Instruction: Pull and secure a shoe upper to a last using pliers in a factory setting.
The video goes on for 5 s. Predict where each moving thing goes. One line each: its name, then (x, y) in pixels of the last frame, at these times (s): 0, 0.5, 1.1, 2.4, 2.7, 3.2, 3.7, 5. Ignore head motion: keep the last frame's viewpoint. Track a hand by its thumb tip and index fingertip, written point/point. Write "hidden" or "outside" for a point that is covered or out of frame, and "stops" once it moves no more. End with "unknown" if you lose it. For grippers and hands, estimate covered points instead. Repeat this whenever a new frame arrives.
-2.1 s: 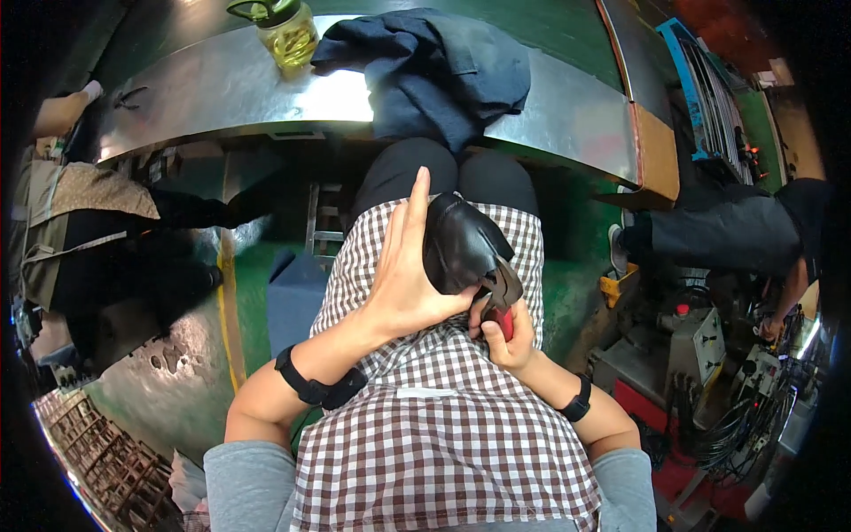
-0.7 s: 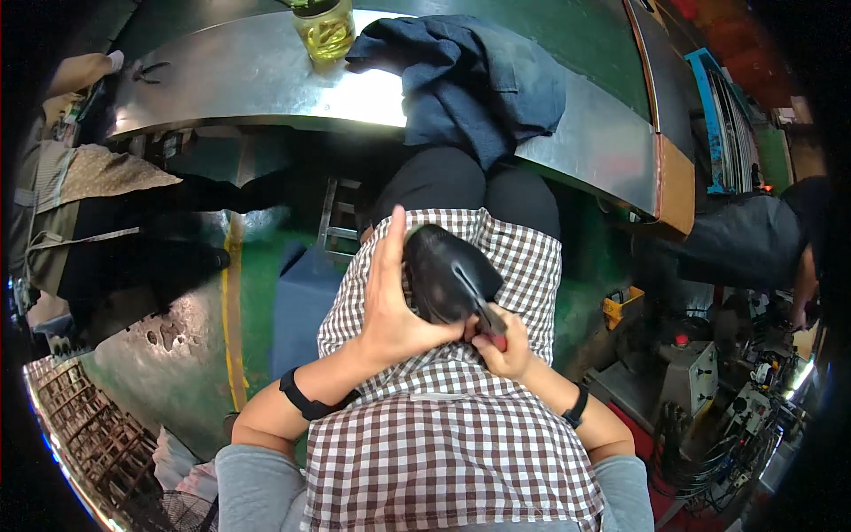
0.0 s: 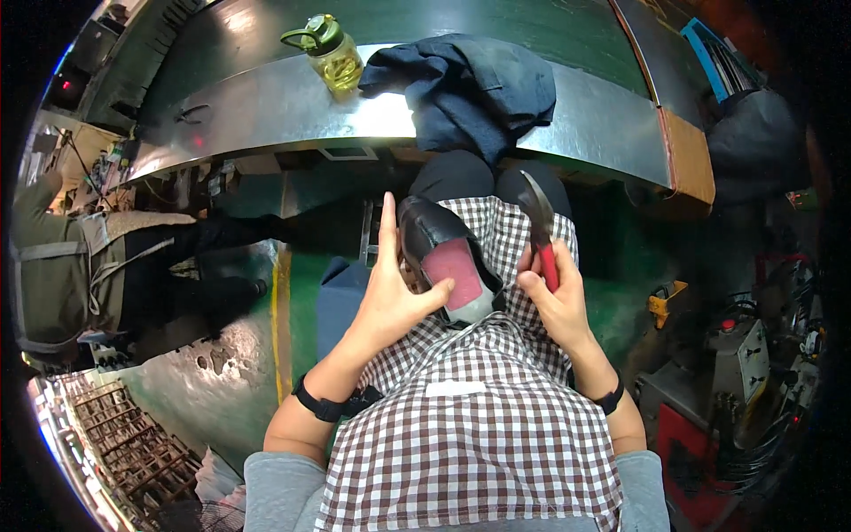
black shoe with pink and white insole: (445, 259) (454, 268) (490, 225) (688, 136) (681, 118) (684, 116) hidden hidden
red-handled lasting pliers: (541, 233) (495, 244) (529, 201) (705, 126) (685, 161) (490, 209) stops
left hand: (454, 284)/(393, 194) (437, 319)/(432, 273) (439, 284)/(440, 230) (265, 98)/(246, 80) (289, 115)/(271, 99) (473, 243)/(460, 200) stops
right hand: (512, 276)/(526, 269) (493, 289)/(500, 268) (512, 256)/(528, 232) (706, 144)/(712, 140) (672, 169)/(677, 167) (507, 226)/(515, 220) stops

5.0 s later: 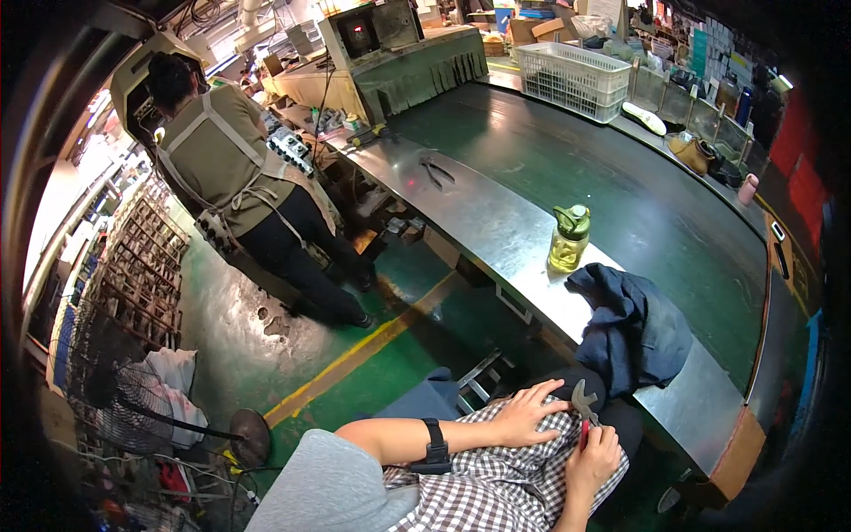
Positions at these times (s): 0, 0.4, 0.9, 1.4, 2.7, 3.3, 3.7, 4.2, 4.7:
red-handled lasting pliers: (586, 419) (585, 419) (586, 419) (585, 419) (577, 405) (580, 406) (585, 412) (570, 407) (574, 404)
left hand: (556, 433)/(566, 405) (555, 433)/(567, 404) (555, 433)/(567, 404) (555, 433)/(567, 404) (550, 421)/(558, 391) (554, 425)/(562, 394) (557, 430)/(567, 401) (540, 423)/(551, 399) (535, 414)/(549, 389)
right hand: (584, 440)/(591, 438) (584, 440)/(591, 438) (585, 438)/(592, 439) (585, 439)/(592, 438) (574, 420)/(583, 420) (579, 420)/(587, 423) (586, 431)/(592, 429) (570, 430)/(576, 422) (572, 429)/(577, 422)

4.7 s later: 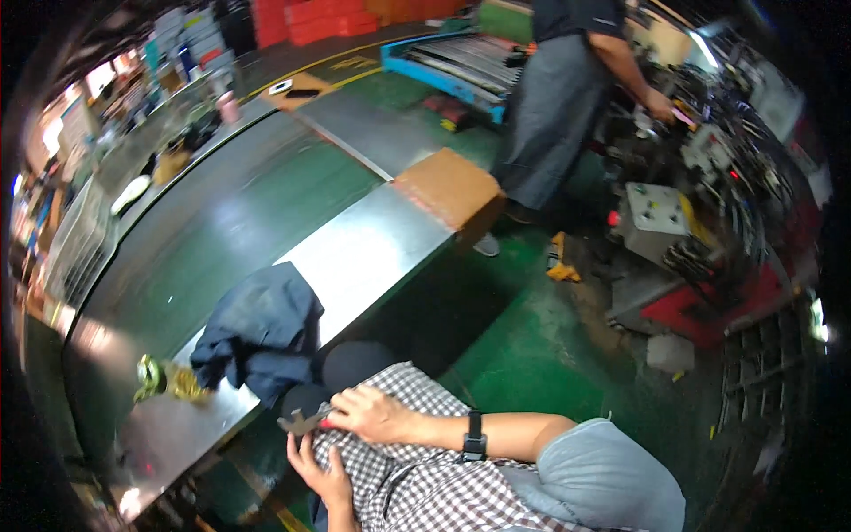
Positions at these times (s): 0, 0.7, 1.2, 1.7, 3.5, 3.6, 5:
red-handled lasting pliers: (316, 422) (334, 402) (333, 404) (333, 401) (337, 397) (336, 398) (381, 347)
left hand: (333, 449)/(308, 434) (284, 404)/(268, 366) (247, 362)/(242, 364) (281, 369)/(270, 364) (255, 361)/(205, 331) (258, 358)/(198, 324) (314, 376)/(311, 355)
right hand: (344, 423)/(337, 418) (358, 405)/(357, 400) (355, 408)/(353, 402) (357, 405)/(355, 400) (356, 402)/(355, 397) (355, 402)/(355, 397) (383, 373)/(393, 358)

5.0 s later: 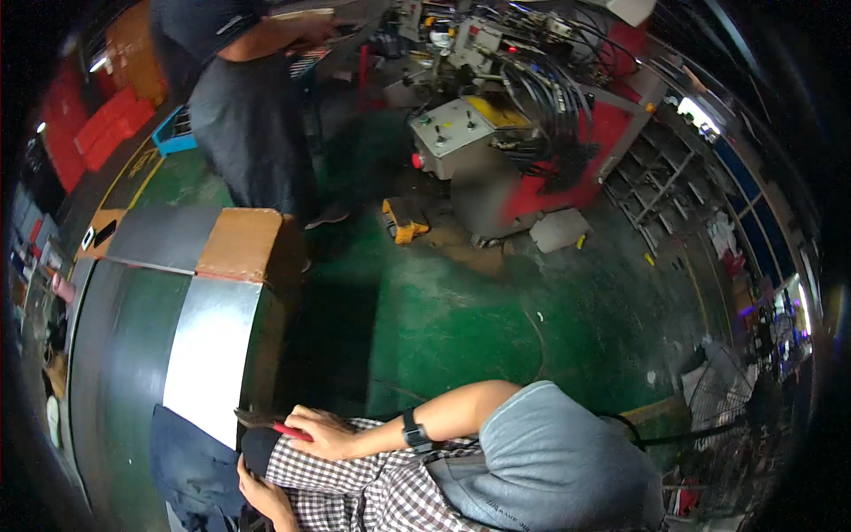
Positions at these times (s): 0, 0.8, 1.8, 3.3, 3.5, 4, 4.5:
red-handled lasting pliers: (273, 424) (283, 414) (278, 465) stops
left hand: (257, 476)/(242, 461) (258, 479)/(256, 480) (276, 505)/(267, 503) (266, 500)/(260, 496) stops
right hand: (291, 444)/(289, 425) (297, 430)/(296, 418) (299, 472)/(296, 465) (295, 465)/(293, 457) stops

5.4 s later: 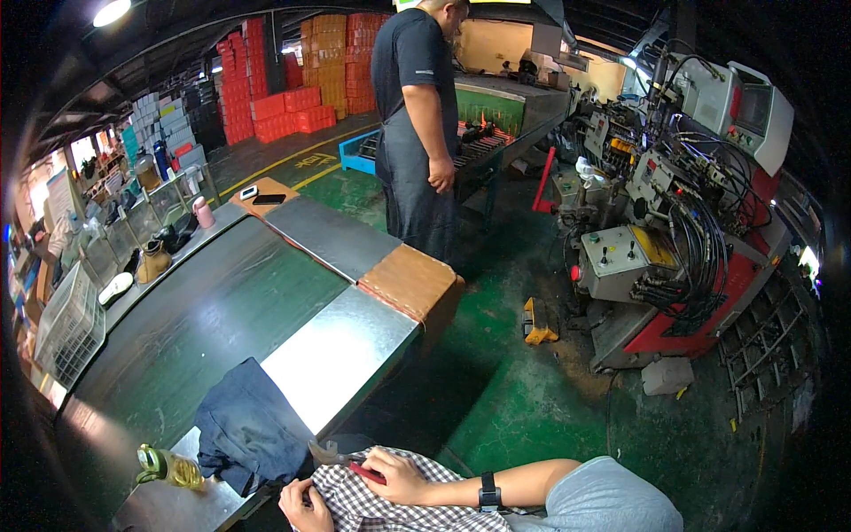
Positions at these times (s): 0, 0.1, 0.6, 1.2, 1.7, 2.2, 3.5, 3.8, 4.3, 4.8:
red-handled lasting pliers: (348, 464) (348, 465) (354, 466) (380, 441) (376, 434) (381, 445) (361, 461) (376, 450) stops
left hand: (311, 489)/(309, 483) (311, 490)/(309, 484) (316, 495)/(313, 488) (328, 478)/(323, 473) (324, 476)/(319, 471) (326, 483)/(319, 477) (317, 492)/(314, 487) (328, 485)/(322, 480) stops
right hand: (365, 477)/(368, 470) (365, 476)/(368, 470) (368, 478)/(371, 473) (387, 456)/(390, 451) (388, 451)/(390, 445) (388, 461)/(387, 455) (372, 476)/(377, 469) (386, 467)/(392, 463) stops

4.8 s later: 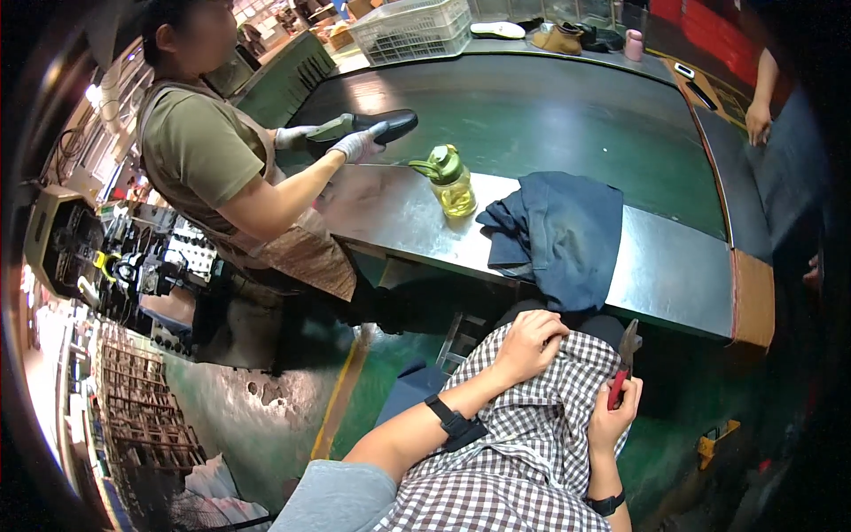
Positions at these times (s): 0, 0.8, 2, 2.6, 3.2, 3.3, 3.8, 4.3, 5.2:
red-handled lasting pliers: (622, 367) (619, 371) (626, 372) (627, 363) (629, 363) (628, 363) (619, 367) (609, 380) (593, 375)
black shoe with pink and white insole: (363, 130) (363, 130) (363, 130) (363, 130) (363, 130) (363, 130) (363, 130) (363, 130) (562, 134)
left hand: (559, 337)/(563, 331) (557, 338)/(560, 333) (561, 341)/(567, 332) (559, 335)/(562, 329) (561, 337)/(565, 330) (560, 337)/(564, 330) (487, 246)/(464, 215) (571, 127)/(543, 145) (555, 113)/(567, 128)
right hand: (606, 387)/(614, 388) (602, 389)/(611, 388) (609, 390)/(618, 391) (609, 384)/(618, 384) (613, 386)/(620, 388) (612, 386)/(619, 388) (602, 386)/(611, 387) (594, 395)/(606, 396) (588, 384)/(598, 385)

